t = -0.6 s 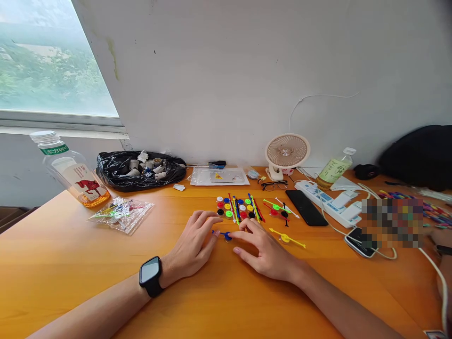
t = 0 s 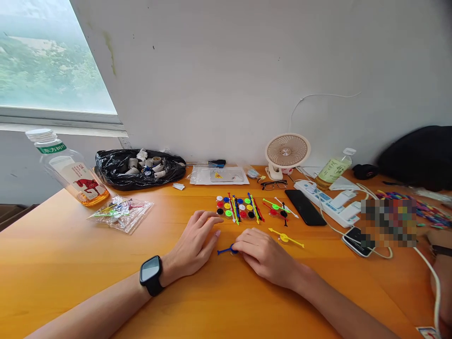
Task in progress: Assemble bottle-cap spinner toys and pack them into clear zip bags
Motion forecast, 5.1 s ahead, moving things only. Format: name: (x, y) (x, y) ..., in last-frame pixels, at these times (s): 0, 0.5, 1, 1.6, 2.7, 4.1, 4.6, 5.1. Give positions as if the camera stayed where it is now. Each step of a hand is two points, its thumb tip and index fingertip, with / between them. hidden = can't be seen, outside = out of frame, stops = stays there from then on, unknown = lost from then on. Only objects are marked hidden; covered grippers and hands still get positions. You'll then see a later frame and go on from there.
blue bottle-cap spinner: (233, 250) (272, 253) (279, 243) (280, 242) (274, 247) (285, 226) (293, 234) (295, 225)
green bottle-cap spinner: (275, 206) (275, 206) (275, 206) (275, 206) (275, 206) (276, 207) (285, 216) (286, 216)
left hand: (218, 233)/(228, 223) (219, 234)/(230, 223) (218, 234)/(228, 226) (218, 235)/(227, 227) (219, 237)/(227, 228) (217, 239)/(228, 217) (217, 239)/(227, 221) (211, 218)/(218, 202)
right hand: (242, 249)/(233, 255) (272, 257)/(269, 255) (275, 242)/(273, 230) (275, 240)/(270, 232) (272, 246)/(266, 235) (273, 219)/(269, 208) (281, 215)/(277, 215) (278, 215)/(278, 209)

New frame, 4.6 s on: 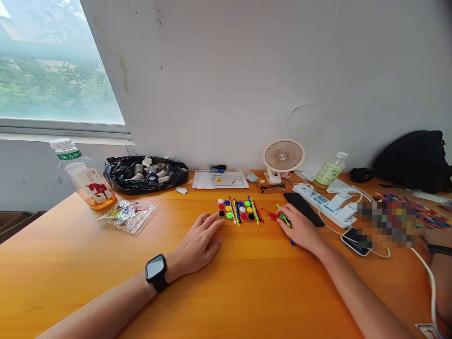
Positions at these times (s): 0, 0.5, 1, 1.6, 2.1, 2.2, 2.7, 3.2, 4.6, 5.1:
blue bottle-cap spinner: (291, 234) (292, 225) hidden hidden hidden hidden (292, 234) stops
clear zip bag: hidden hidden hidden (210, 179) (200, 196) (209, 218) (232, 269) (236, 258) (230, 251) (227, 253)
left hand: (219, 240)/(227, 221) (213, 219)/(219, 204) (198, 195)/(203, 193) (213, 187)/(212, 185) (196, 184)/(195, 178) (200, 199)/(200, 189) (217, 236)/(212, 234) (220, 241)/(215, 241) (216, 234)/(209, 241) (213, 232)/(207, 241)
right hand: (279, 217)/(276, 217) (277, 216)/(277, 212) (276, 216)/(273, 214) (276, 217)/(273, 216) (269, 217)/(265, 204) (258, 222)/(255, 204) (232, 242)/(241, 247) (238, 222)/(239, 234) (243, 222)/(241, 219) (241, 223)/(245, 230)

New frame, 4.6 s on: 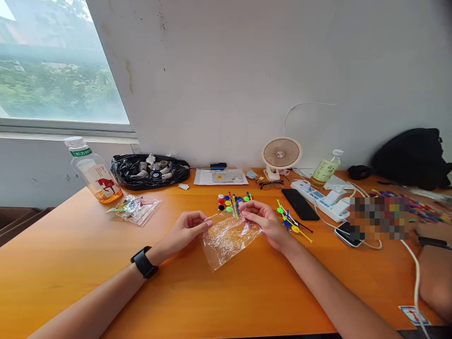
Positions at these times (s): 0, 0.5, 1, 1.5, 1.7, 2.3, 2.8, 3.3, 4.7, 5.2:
clear zip bag: (230, 239) (227, 241) (242, 227) (217, 256) (214, 255) (206, 240) (208, 235) (215, 230) (224, 229) (224, 230)
left hand: (216, 224)/(210, 230) (214, 222)/(208, 230) (215, 229)/(210, 228) (215, 228)/(214, 226) (209, 218)/(220, 215) (209, 235)/(229, 226) (202, 214)/(224, 219) (221, 245)/(208, 196) (210, 244)/(219, 201) (215, 248)/(221, 203)
right hand: (242, 213)/(240, 211) (240, 214)/(244, 221) (247, 207)/(239, 219) (228, 248)/(225, 239) (230, 230)/(232, 230) (230, 231)/(228, 229) (235, 224)/(230, 229) (235, 217)/(226, 217) (312, 268)/(293, 237) (295, 220)/(288, 213)

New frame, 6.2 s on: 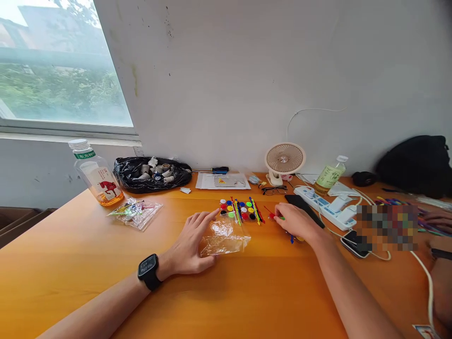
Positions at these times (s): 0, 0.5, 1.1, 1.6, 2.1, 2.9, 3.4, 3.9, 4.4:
red bottle-cap spinner: (272, 216) (253, 222) (237, 232) (226, 236) (227, 237) hidden hidden (220, 243) (220, 243)
green bottle-cap spinner: (283, 217) (283, 217) (283, 217) (283, 217) (283, 217) (285, 206) (287, 200) (254, 249) (230, 256)
clear zip bag: (224, 238) (222, 237) (223, 242) (225, 250) (225, 256) (229, 254) (227, 254) stops
left hand: (215, 255)/(221, 211) (213, 251)/(221, 211) (214, 255)/(224, 215) (214, 273)/(231, 229) (222, 289)/(233, 232) (221, 288)/(231, 230) (222, 288)/(237, 242) (223, 286)/(235, 233) (222, 285)/(232, 229)
right hand: (277, 215)/(279, 219) (257, 216)/(257, 221) (241, 228)/(243, 232) (234, 232)/(241, 234) (228, 238)/(234, 237) (280, 208)/(277, 208) (291, 188)/(291, 187) (269, 247)/(265, 246) (249, 261)/(245, 267)

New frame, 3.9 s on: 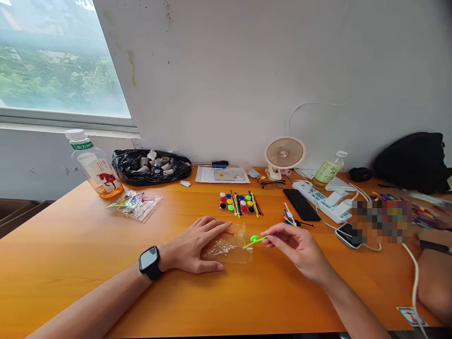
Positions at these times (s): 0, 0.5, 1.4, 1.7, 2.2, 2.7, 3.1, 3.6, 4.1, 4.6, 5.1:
yellow bottle-cap spinner: (297, 229) (297, 229) (297, 229) (297, 229) (297, 229) (297, 229) (297, 229) (297, 229) (297, 229) (301, 217) (304, 206)
green bottle-cap spinner: (254, 239) (231, 247) (219, 242) (224, 237) (221, 240) (214, 237) stops
right hand: (268, 237)/(263, 237) (248, 251)/(244, 256) (235, 241)/(238, 248) (240, 237)/(238, 241) (236, 241)/(234, 246) (235, 246)/(223, 239) (238, 243)/(231, 244) (240, 240)/(230, 236) (240, 240)/(232, 237) (286, 219)/(289, 221) (299, 207)/(301, 214)

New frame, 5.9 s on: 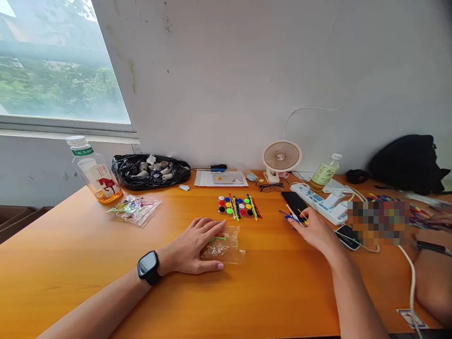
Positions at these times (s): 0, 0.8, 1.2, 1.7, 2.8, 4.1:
blue bottle-cap spinner: (299, 218) (283, 215) (283, 215) (283, 215) (283, 215) (261, 224)
yellow bottle-cap spinner: (306, 221) (248, 241) (252, 244) (240, 246) (228, 240) (215, 238)
left hand: (223, 271)/(231, 223) (223, 257)/(227, 222) (224, 273)/(229, 224) (225, 271)/(231, 225) (225, 273)/(232, 227) (211, 222)/(215, 216)
right hand: (290, 216)/(301, 220) (248, 250)/(245, 244) (248, 242)/(250, 246) (243, 243)/(247, 244) (234, 246)/(232, 248) (265, 217)/(264, 213)

